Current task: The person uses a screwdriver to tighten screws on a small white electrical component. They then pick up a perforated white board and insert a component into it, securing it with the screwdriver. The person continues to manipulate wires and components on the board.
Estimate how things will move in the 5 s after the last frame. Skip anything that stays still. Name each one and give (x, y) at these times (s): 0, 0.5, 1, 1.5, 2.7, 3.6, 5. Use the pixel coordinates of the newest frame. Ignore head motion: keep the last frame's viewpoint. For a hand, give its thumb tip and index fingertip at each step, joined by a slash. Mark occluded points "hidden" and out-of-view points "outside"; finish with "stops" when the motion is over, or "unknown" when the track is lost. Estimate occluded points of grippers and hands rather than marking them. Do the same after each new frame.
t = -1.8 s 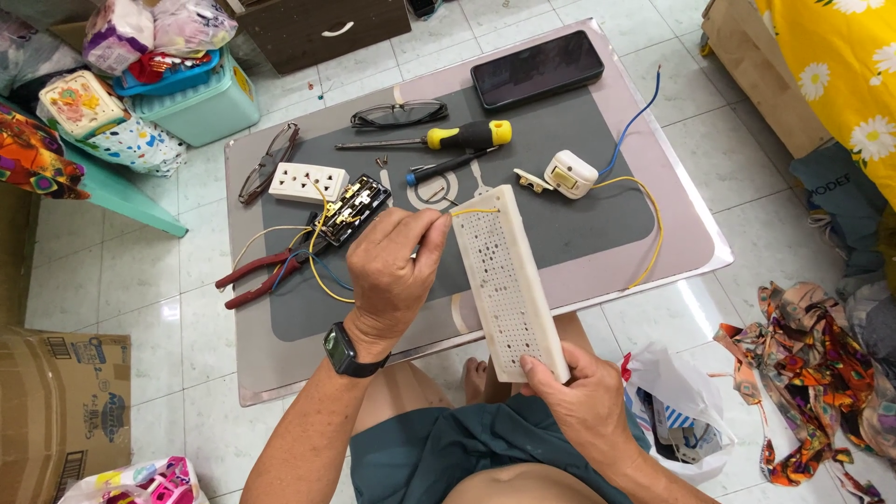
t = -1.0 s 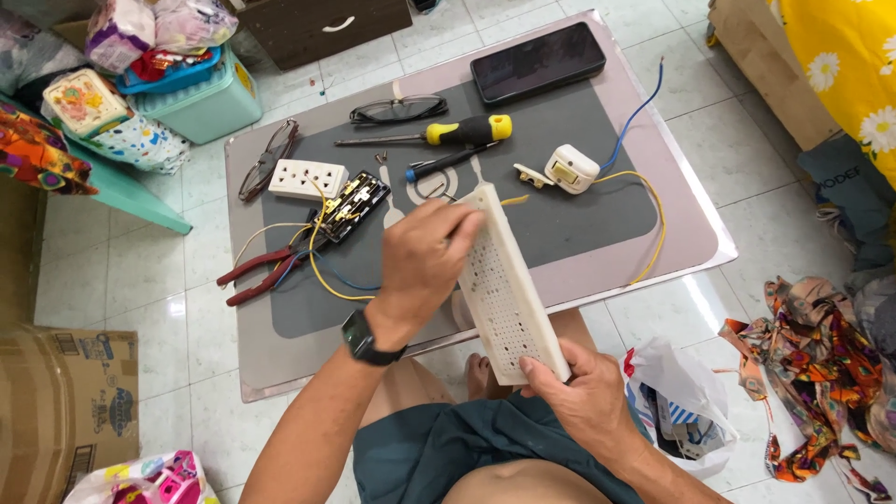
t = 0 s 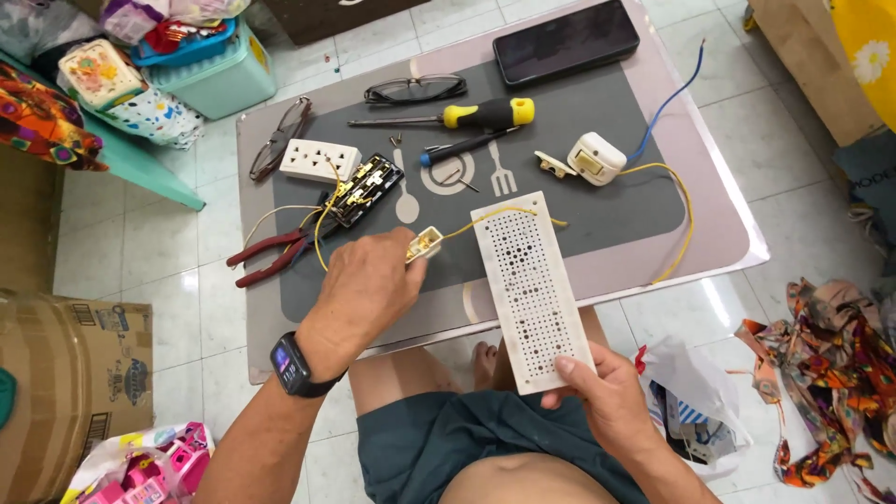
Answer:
small white socket with yellow and blue wires: (424, 244) (487, 199) (472, 190) stops
left hand: (418, 254)/(406, 261) (466, 224)/(474, 204) (402, 226)/(407, 204) (356, 254)/(344, 264) (473, 228)/(474, 220) (484, 222)/(485, 221) (498, 228)/(483, 257)

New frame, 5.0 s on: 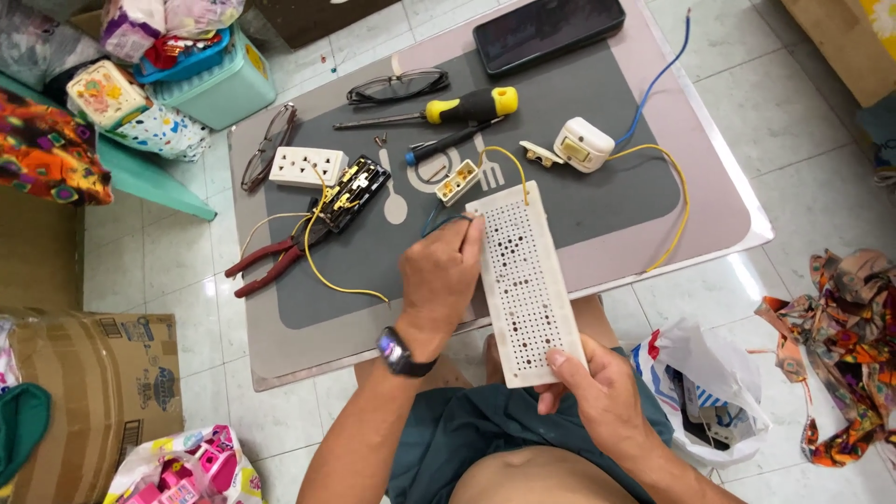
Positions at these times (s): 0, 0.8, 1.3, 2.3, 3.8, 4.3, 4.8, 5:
perforated white board: (525, 286) (520, 292) (486, 365) (477, 461) (495, 372) (503, 310) (507, 320) (514, 322)
small white socket with yellow and blue wires: (458, 181) (490, 198) (442, 273) (423, 414) (465, 261) (457, 213) (467, 224) (471, 222)
left hand: (480, 222)/(467, 253) (489, 209)/(481, 208) (455, 290)/(438, 269) (458, 430)/(422, 396) (474, 282)/(456, 268) (449, 266)/(448, 202) (458, 238)/(451, 248) (473, 244)/(461, 247)
right hand: (553, 353)/(537, 352) (551, 351)/(532, 340) (504, 456)/(496, 406) (639, 342)/(585, 365) (492, 303)/(449, 304) (491, 272)/(460, 253) (493, 287)/(465, 251) (505, 286)/(472, 256)

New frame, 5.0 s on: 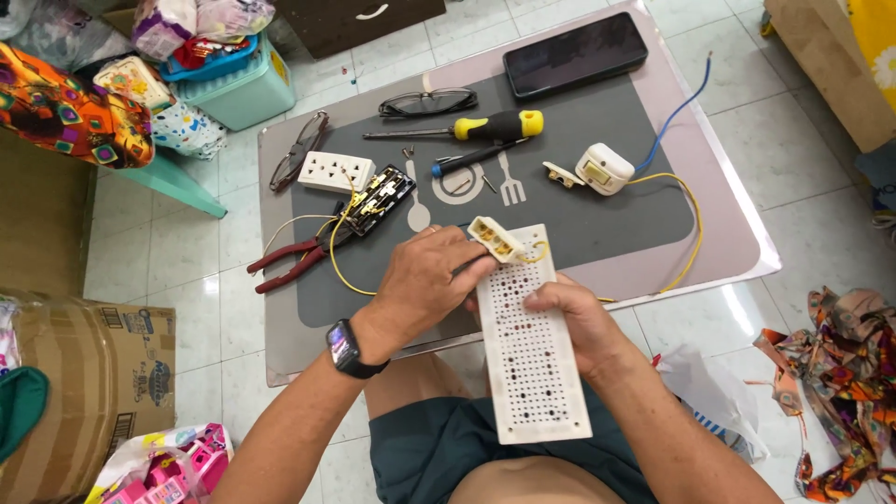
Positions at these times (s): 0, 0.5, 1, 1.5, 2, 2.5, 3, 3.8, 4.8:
perforated white board: (531, 336) (538, 356) (519, 444) (522, 442) (520, 454) (535, 457) (533, 455) (524, 458) (518, 364)
small white socket with yellow and blue wires: (496, 238) (479, 259) (509, 331) (500, 329) (526, 360) (521, 385) (511, 377) (507, 396) (506, 284)
left hand: (497, 259)/(484, 261) (478, 268)/(507, 255) (509, 357)/(549, 332) (505, 346)/(547, 338) (529, 375)/(568, 312) (524, 394)/(540, 366) (515, 393)/(532, 364) (523, 412)/(531, 379) (516, 316)/(490, 223)
right hand: (524, 301)/(492, 270) (540, 294)/(491, 290) (543, 406)/(540, 393) (547, 421)/(542, 417) (548, 381)/(543, 385) (555, 383)/(539, 361) (549, 377)/(565, 419) (559, 363)/(555, 350) (540, 352)/(528, 300)

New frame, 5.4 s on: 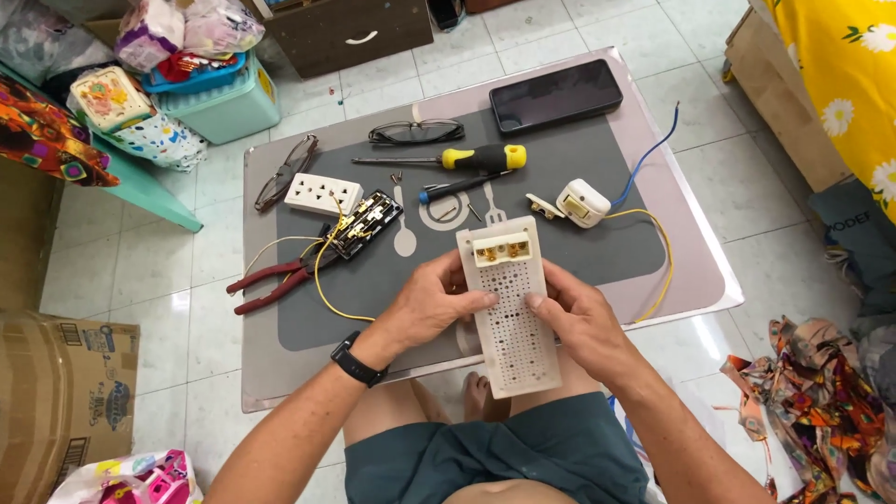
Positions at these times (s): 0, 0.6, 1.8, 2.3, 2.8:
perforated white board: (510, 308) (542, 320) (522, 319) stops
left hand: (497, 302)/(494, 266) (438, 289)/(455, 260) (417, 185)/(420, 195) (483, 224)/(496, 220) (475, 197)/(484, 194)
right hand: (531, 296)/(524, 254) (561, 278)/(553, 240) (560, 265)/(569, 231) (494, 325)/(531, 256) (551, 264)/(567, 220)

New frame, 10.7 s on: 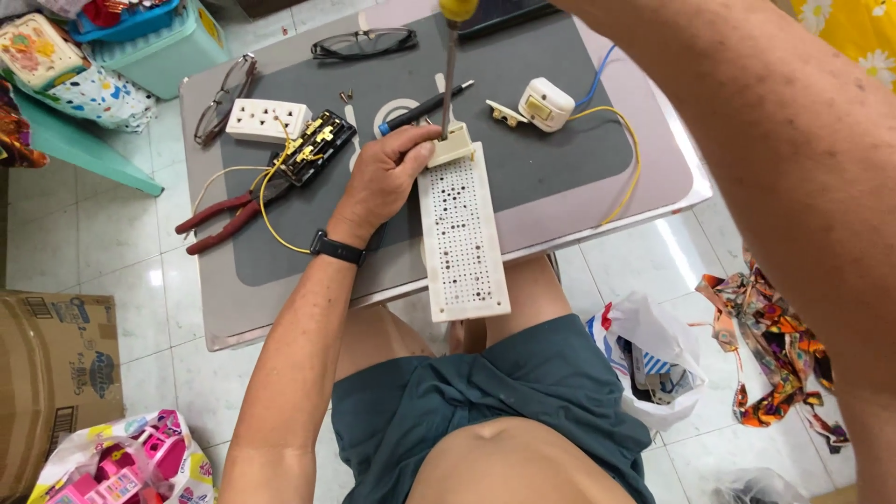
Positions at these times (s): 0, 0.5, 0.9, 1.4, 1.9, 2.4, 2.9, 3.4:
small white socket with yellow and blue wires: (449, 144) (442, 153) (436, 156) (438, 167) (435, 170) (434, 182) (445, 171) (438, 150)
yellow and black screwdriver: hidden hidden hidden (487, 60) (491, 72) (605, 134) (512, 164) (511, 172)
left hand: (428, 144)/(441, 124) (426, 158)/(449, 129) (420, 156)/(444, 142) (422, 169)/(411, 177) (414, 176)/(414, 182) (420, 196)/(429, 166) (429, 194)/(439, 177) (427, 163)/(440, 158)

